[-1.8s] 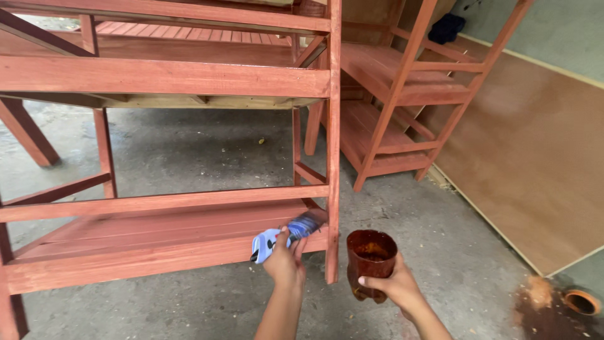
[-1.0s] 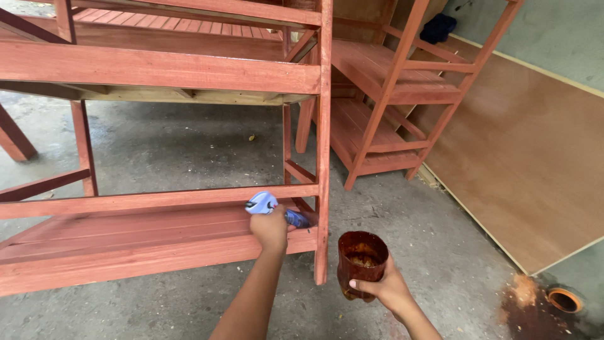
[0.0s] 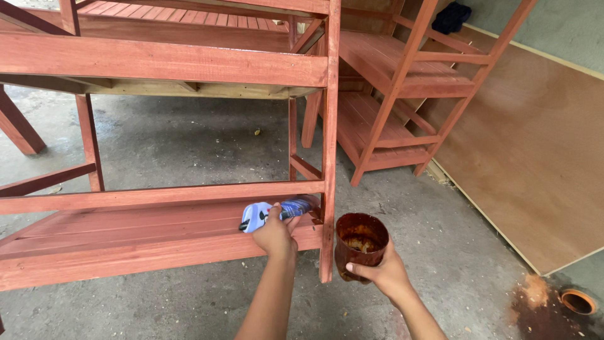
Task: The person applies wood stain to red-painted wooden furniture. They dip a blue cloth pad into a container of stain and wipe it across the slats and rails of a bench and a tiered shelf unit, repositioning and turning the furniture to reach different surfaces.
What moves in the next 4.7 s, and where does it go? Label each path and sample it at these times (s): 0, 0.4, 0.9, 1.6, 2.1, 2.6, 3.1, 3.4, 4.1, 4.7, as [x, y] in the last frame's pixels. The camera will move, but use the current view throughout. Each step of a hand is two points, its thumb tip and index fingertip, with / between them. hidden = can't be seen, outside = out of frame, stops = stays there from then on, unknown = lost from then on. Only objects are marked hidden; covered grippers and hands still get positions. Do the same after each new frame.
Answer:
blue cloth pad: [275, 212] [291, 192] [268, 193] [113, 203] [127, 229] [254, 215] [128, 227] [38, 235] [11, 223] [52, 241]
cut plastic bottle stain container: [361, 246] [360, 250] [337, 270] [278, 280] [288, 274] [301, 266] [243, 277] [217, 271] [204, 281] [195, 279]
left hand: [276, 191]/[275, 195] [303, 175]/[293, 178] [281, 186]/[266, 182] [136, 194]/[118, 193] [162, 222]/[159, 209] [269, 207]/[265, 205] [145, 214]/[144, 215] [64, 218]/[53, 218] [23, 212]/[9, 217] [49, 222]/[57, 219]
right hand: [349, 266]/[371, 228] [350, 267]/[373, 231] [336, 291]/[342, 245] [278, 311]/[286, 250] [286, 306]/[294, 248] [297, 296]/[308, 244] [240, 313]/[252, 250] [211, 306]/[230, 245] [200, 314]/[216, 249] [189, 313]/[208, 246]

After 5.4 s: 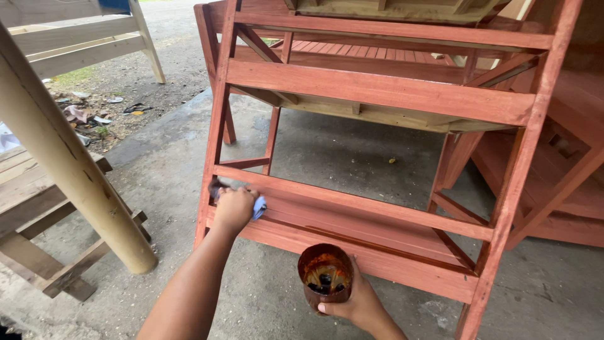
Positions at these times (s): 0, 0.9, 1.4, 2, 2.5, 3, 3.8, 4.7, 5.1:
blue cloth pad: [251, 203] [244, 189] [214, 233] [237, 278] [266, 280] [239, 316] [208, 282] [223, 289] [215, 274]
cut plastic bottle stain container: [327, 276] [329, 285] [324, 297] [276, 287] [279, 294] [277, 303] [275, 291] [315, 288] [327, 290]
left hand: [255, 188]/[258, 187] [257, 182]/[249, 181] [232, 229]/[226, 224] [241, 293]/[245, 278] [264, 289]/[270, 276] [245, 324]/[247, 307] [216, 305]/[220, 294] [245, 297]/[240, 287] [236, 284]/[234, 274]
right hand: [319, 305]/[337, 254] [329, 317]/[350, 255] [324, 329]/[334, 266] [273, 324]/[284, 249] [270, 322]/[273, 262] [276, 333]/[273, 278] [278, 315]/[274, 272] [316, 315]/[318, 269] [327, 317]/[333, 268]

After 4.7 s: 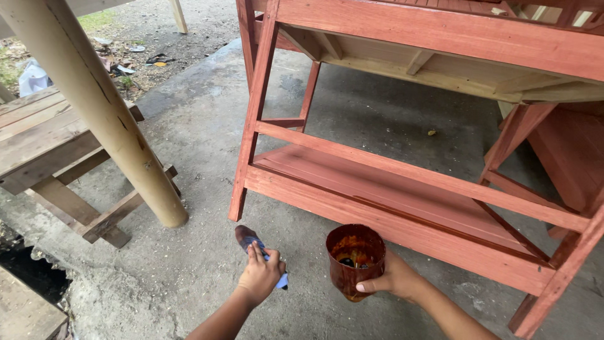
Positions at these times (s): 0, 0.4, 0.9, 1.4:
blue cloth pad: [260, 253] [252, 238] [255, 232] [256, 221]
cut plastic bottle stain container: [356, 261] [368, 264] [366, 263] [365, 268]
left hand: [281, 263]/[276, 253] [273, 249]/[271, 239] [267, 241]/[274, 232] [273, 242]/[275, 236]
right hand: [358, 288]/[357, 241] [370, 291]/[373, 242] [368, 293]/[364, 246] [367, 297]/[368, 248]

